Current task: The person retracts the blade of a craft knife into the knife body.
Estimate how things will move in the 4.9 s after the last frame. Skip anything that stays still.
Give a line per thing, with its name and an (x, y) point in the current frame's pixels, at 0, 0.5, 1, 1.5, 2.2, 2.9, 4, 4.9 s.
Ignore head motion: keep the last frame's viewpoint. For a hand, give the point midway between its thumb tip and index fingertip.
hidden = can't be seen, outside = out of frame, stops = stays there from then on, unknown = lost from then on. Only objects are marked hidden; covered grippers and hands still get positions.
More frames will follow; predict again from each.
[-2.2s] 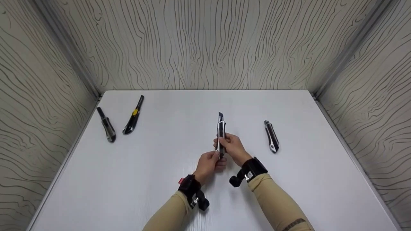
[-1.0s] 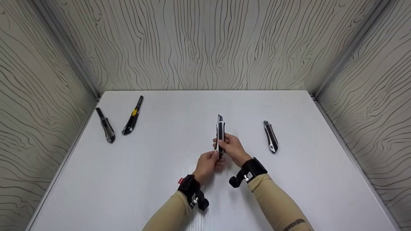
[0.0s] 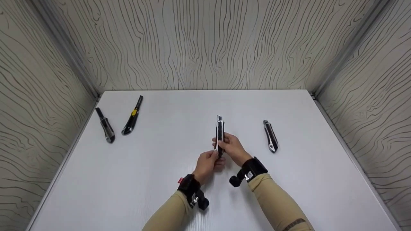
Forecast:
silver and black craft knife: (220, 137) (220, 137) (220, 136) (219, 137) (231, 138) (251, 137) (253, 139) (254, 139)
left hand: (225, 158) (225, 158) (225, 157) (225, 158) (237, 161) (255, 161) (245, 160) (223, 150)
right hand: (222, 144) (223, 143) (222, 144) (222, 145) (235, 146) (255, 145) (260, 144) (257, 140)

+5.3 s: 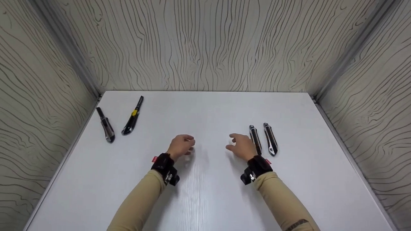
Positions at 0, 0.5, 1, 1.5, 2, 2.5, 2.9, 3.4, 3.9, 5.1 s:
black craft knife with yellow slider: (133, 117) (133, 117) (133, 115) (133, 114) (132, 114) (131, 115) (145, 113) (177, 117) (207, 128) (222, 137)
left hand: (199, 145) (162, 139) (137, 130) (137, 133) (137, 134) (137, 135) (149, 133) (179, 136) (206, 147) (217, 156)
right hand: (233, 146) (202, 152) (199, 152) (201, 150) (200, 150) (204, 150) (206, 150) (213, 149) (220, 141) (226, 139)

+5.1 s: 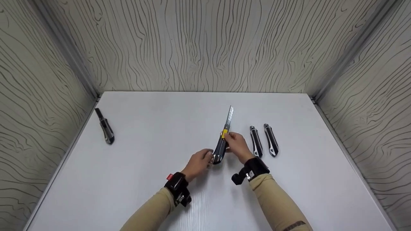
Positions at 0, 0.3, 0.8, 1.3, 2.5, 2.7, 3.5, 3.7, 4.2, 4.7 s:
left hand: (218, 157) (222, 163) (225, 167) stops

